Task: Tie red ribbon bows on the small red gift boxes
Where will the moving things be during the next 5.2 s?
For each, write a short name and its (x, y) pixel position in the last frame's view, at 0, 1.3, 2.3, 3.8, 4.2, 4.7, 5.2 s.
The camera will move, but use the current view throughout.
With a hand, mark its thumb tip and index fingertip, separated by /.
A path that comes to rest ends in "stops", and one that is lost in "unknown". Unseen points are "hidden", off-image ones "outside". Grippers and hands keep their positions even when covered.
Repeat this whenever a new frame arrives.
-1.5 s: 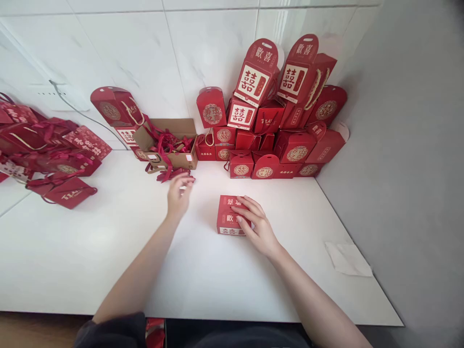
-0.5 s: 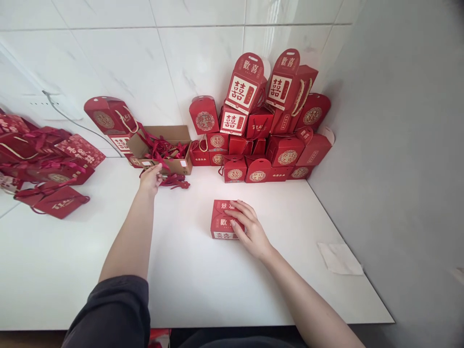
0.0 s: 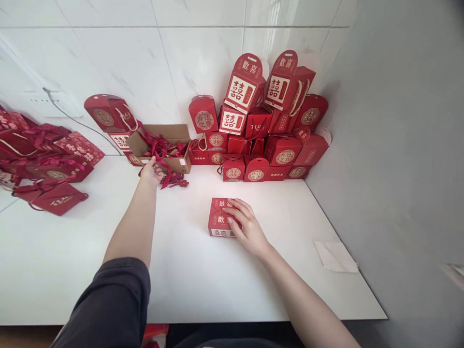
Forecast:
small red gift box: (225, 217) (227, 215) (227, 215) (232, 211) (233, 210) (240, 215) (240, 215)
red satin ribbon: (156, 159) (236, 191) (247, 183) (265, 268) (263, 269) stops
left hand: (157, 156)/(155, 162) (236, 195)/(236, 178) (210, 170)/(213, 168) (234, 216)/(224, 213) (236, 213)/(236, 215) (236, 217)/(246, 213) (241, 210)/(242, 220)
right hand: (232, 220)/(223, 210) (239, 214)/(241, 200) (291, 192)/(292, 193) (271, 198)/(269, 202) (248, 214)/(249, 244) (238, 234)/(244, 265) (239, 230)/(243, 263)

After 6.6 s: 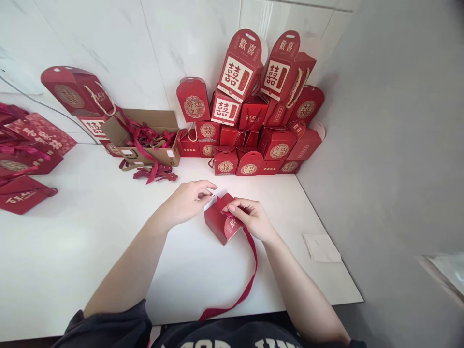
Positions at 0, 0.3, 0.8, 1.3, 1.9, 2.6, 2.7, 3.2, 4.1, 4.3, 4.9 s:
small red gift box: (222, 217) (222, 217) (222, 217) (222, 217) (223, 218) (225, 220) (224, 220) (221, 221) (205, 229) (228, 232) (235, 226)
red satin ribbon: (254, 259) (256, 260) (256, 260) (256, 257) (247, 235) (238, 234) (239, 235) (233, 210) (217, 213) (243, 202) (222, 202)
left hand: (214, 197)/(219, 190) (214, 198)/(219, 190) (215, 198)/(221, 192) (216, 198)/(221, 193) (194, 177)/(196, 171) (218, 210)/(218, 205) (216, 210)/(209, 211) (192, 192)/(183, 201) (168, 227)/(180, 206) (193, 211)/(196, 187) (229, 187)/(225, 197)
right hand: (229, 206)/(224, 211) (228, 207)/(222, 212) (228, 207)/(223, 211) (228, 206)/(223, 210) (244, 200)/(238, 197) (243, 233)/(240, 234) (244, 233)/(242, 237) (269, 219)/(266, 227) (291, 146)/(278, 153) (283, 142)/(275, 148) (233, 171)/(230, 187)

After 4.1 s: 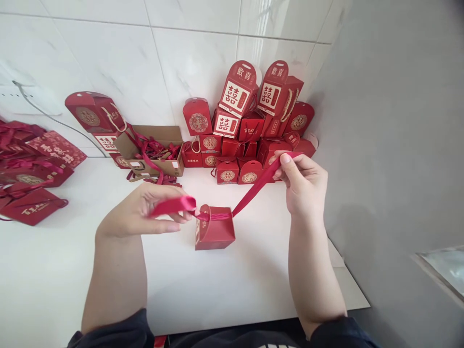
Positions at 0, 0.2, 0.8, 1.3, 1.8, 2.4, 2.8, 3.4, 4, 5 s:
small red gift box: (215, 228) (235, 230) (240, 226) (240, 228) (240, 227) (241, 227) (245, 230) (247, 232) (251, 234) (245, 236)
red satin ribbon: (225, 215) (247, 204) (228, 205) (228, 205) (227, 205) (236, 198) (262, 191) (270, 187) (268, 189) (247, 220)
left hand: (182, 228)/(193, 208) (204, 213)/(206, 192) (233, 192)/(230, 201) (233, 192)/(228, 204) (232, 190)/(224, 207) (239, 216)/(238, 190) (247, 242)/(258, 209) (250, 234)/(253, 222) (256, 233)/(258, 230) (250, 240)/(252, 238)
right hand: (286, 155)/(276, 162) (279, 152)/(273, 157) (237, 177)/(235, 192) (236, 178)/(234, 199) (234, 182)/(232, 201) (243, 177)/(242, 194) (282, 166)/(279, 188) (290, 158)/(282, 179) (282, 163)/(278, 182) (259, 224)/(258, 226)

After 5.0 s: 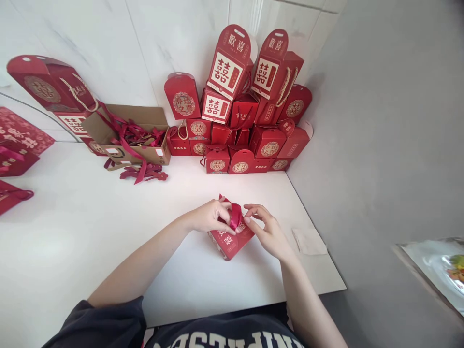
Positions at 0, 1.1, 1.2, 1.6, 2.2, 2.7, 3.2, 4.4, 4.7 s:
red satin ribbon: (235, 214) (239, 216) (241, 217) (227, 229) (216, 241) (220, 236) (215, 237) (241, 231) (240, 229)
left hand: (237, 235)/(240, 233) (234, 235)/(237, 234) (235, 232)/(236, 235) (235, 224)/(233, 233) (238, 234)/(220, 235) (236, 234)/(234, 235) (231, 230)/(230, 231) (233, 216)/(229, 220) (233, 216)/(229, 219)
right hand: (247, 218)/(246, 220) (254, 209)/(251, 212) (253, 219)/(250, 219) (217, 259)/(204, 260) (237, 215)/(233, 217) (238, 224)/(243, 223) (243, 248)/(237, 251) (244, 215)/(238, 210) (243, 215)/(239, 212)

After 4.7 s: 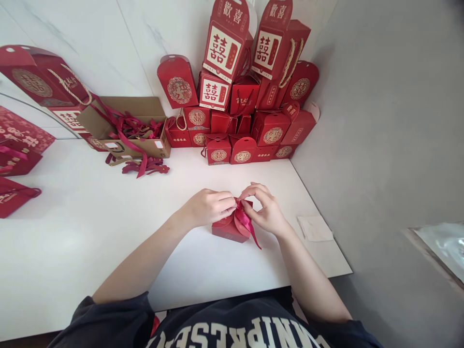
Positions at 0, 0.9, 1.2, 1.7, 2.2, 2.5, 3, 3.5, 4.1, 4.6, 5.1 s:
red satin ribbon: (243, 217) (242, 216) (243, 219) (243, 217) (239, 209) (247, 207) (245, 207) (235, 213) (231, 216) stops
left hand: (234, 206)/(231, 208) (233, 205)/(230, 208) (232, 204)/(229, 208) (233, 205)/(229, 209) (234, 206)/(231, 209) (233, 206)/(229, 209) (233, 207)/(230, 209) (232, 219)/(219, 216) (224, 219)/(211, 218) (227, 216)/(214, 218) (229, 220)/(218, 213)
right hand: (245, 204)/(240, 201) (245, 204)/(239, 199) (241, 206)/(238, 200) (246, 204)/(238, 192) (256, 197)/(250, 192) (278, 210)/(272, 202) (254, 198)/(252, 199) (247, 214)/(247, 209) (253, 214)/(253, 210) (239, 216)/(254, 215) (239, 219)/(253, 216)

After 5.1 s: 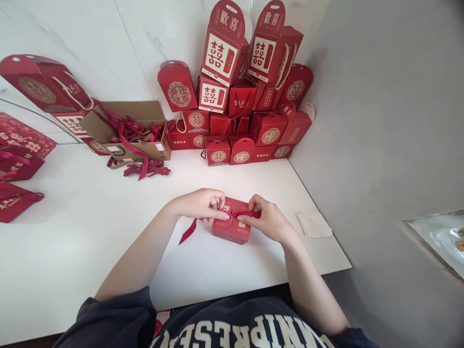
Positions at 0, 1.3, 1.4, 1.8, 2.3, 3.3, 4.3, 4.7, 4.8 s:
left hand: (230, 218)/(220, 211) (216, 224)/(214, 224) (219, 223)/(216, 224) (229, 205)/(226, 208) (228, 203)/(233, 203) (220, 202)/(206, 217) (211, 226)/(210, 224) (227, 214)/(226, 215) (229, 214)/(229, 213)
right hand: (240, 217)/(254, 213) (248, 213)/(249, 211) (248, 213)/(249, 211) (249, 214)/(238, 212) (249, 213)/(234, 211) (250, 214)/(245, 207) (250, 214)/(257, 225) (251, 212)/(254, 220) (255, 215)/(255, 221)

